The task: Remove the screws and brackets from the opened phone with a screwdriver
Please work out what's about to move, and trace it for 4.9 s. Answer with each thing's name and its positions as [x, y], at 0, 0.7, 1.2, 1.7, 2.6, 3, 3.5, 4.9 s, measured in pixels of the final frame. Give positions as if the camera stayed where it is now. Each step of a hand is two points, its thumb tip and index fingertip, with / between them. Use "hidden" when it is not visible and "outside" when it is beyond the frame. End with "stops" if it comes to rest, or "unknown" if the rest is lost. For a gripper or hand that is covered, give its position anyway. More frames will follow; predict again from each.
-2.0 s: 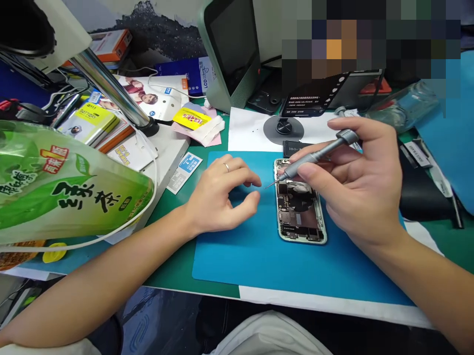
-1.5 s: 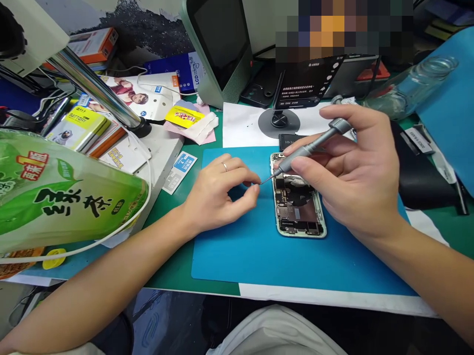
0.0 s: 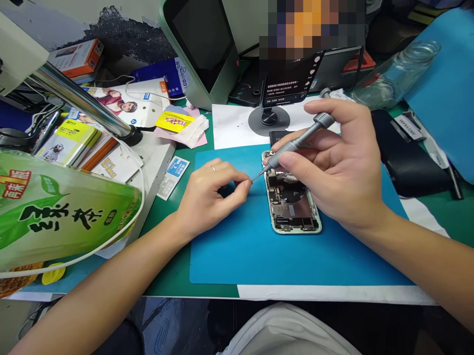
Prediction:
gray precision screwdriver: [294, 144] [293, 145] [295, 145] [295, 146] [297, 144] [297, 144] [297, 145] [357, 113]
left hand: [249, 181]/[250, 190] [248, 181]/[247, 191] [248, 180]/[248, 190] [245, 179]/[246, 189] [246, 178]/[247, 188] [246, 177]/[247, 188] [246, 178]/[246, 188] [262, 225]/[271, 221]
right hand: [278, 160]/[305, 114] [275, 161]/[300, 117] [276, 160]/[307, 119] [277, 159]/[306, 117] [274, 158]/[308, 118] [275, 159]/[306, 122] [274, 159]/[310, 121] [322, 141]/[356, 67]

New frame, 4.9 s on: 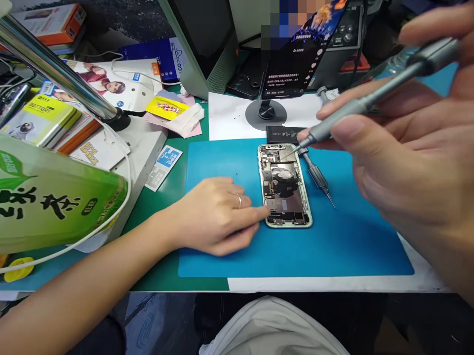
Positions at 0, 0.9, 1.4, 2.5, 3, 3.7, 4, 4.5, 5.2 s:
gray precision screwdriver: [367, 103] [323, 154] [308, 165] [308, 188] [294, 183] [287, 188] [289, 188] [286, 185] [290, 190]
left hand: [256, 219]/[264, 214] [258, 223]/[272, 204] [259, 223]/[272, 204] [260, 223]/[271, 204] [261, 222]/[275, 203] [260, 222]/[272, 205] [260, 221]/[273, 204] [260, 221]/[272, 204] [220, 163]/[230, 166]
right hand: [325, 132]/[374, 49] [298, 171]/[324, 113] [285, 179]/[292, 132] [288, 196]/[274, 178] [287, 193]/[289, 157] [281, 201]/[269, 189] [290, 198]/[282, 197] [283, 200]/[292, 193] [282, 204]/[272, 176]

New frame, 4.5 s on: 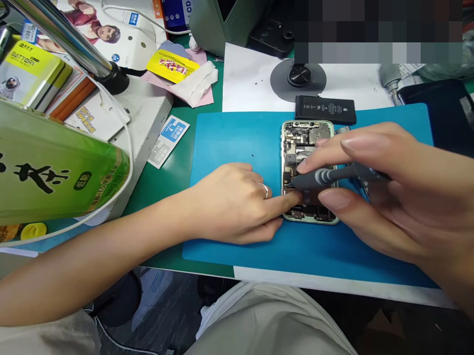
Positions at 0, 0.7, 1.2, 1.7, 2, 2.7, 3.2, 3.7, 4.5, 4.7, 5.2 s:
gray precision screwdriver: [335, 176] [336, 182] [386, 169] [368, 164] [329, 166] [326, 161] [331, 161] [333, 161] [338, 162] stops
left hand: [278, 213]/[294, 194] [237, 139]/[249, 145] [240, 147]/[249, 148] [229, 154]/[240, 146] [230, 155]/[243, 149] [252, 158]/[253, 154] [254, 155]/[255, 158] [254, 155]/[254, 159] [257, 158]/[256, 158] [255, 156]/[254, 159] [251, 155]/[249, 159]

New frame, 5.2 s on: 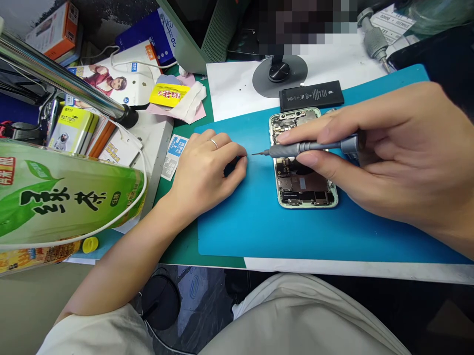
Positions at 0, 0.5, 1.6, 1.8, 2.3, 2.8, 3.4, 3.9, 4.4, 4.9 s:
gray precision screwdriver: [310, 148] [310, 148] [311, 148] [312, 147] [313, 147] [313, 147] [313, 147] [314, 146] [314, 144] [316, 140]
left hand: [243, 155]/[243, 159] [240, 155]/[245, 152] [247, 158]/[248, 160] [247, 157]/[249, 161] stops
right hand: [301, 153]/[314, 141] [301, 150]/[313, 141] [302, 148]/[314, 142] [300, 150]/[317, 144] [301, 146]/[311, 141] [298, 148]/[304, 142] [299, 149]/[306, 142] [299, 147]/[307, 144] [299, 144]/[298, 139] [298, 146]/[299, 136]

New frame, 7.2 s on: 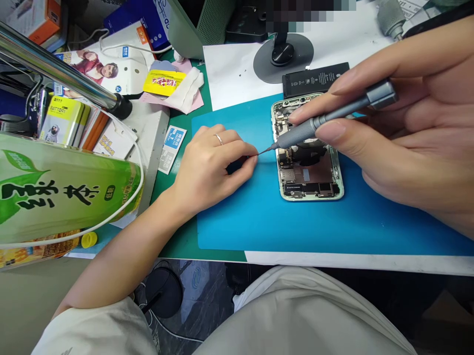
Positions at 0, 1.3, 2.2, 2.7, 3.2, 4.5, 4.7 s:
gray precision screwdriver: [327, 119] [332, 115] [334, 112] [344, 106] [356, 95] stops
left hand: [253, 154]/[254, 160] [254, 153]/[255, 159] [253, 154]/[257, 159] [254, 152]/[257, 160] [259, 151]/[264, 156] stops
right hand: [315, 132]/[321, 86] [317, 127]/[330, 78] [319, 122]/[336, 70] [325, 110]/[348, 61] [344, 95]/[365, 61] [344, 91]/[358, 62] [345, 93]/[355, 64]

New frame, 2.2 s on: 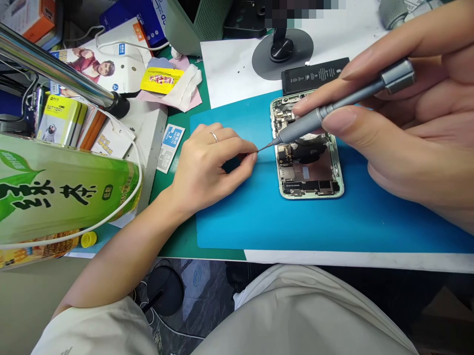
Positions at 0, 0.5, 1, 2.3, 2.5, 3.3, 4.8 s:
gray precision screwdriver: [335, 107] [345, 101] [359, 90] [355, 92] [356, 90] [353, 81] [398, 60]
left hand: [253, 152]/[256, 157] [253, 150]/[256, 158] [259, 148]/[263, 154] [260, 147]/[261, 153] [259, 147]/[261, 153] [261, 149]/[263, 157] [256, 163]/[268, 161]
right hand: [320, 118]/[337, 63] [326, 105]/[350, 54] [346, 89]/[368, 53] [346, 86]/[361, 54] [346, 87]/[358, 57] unknown

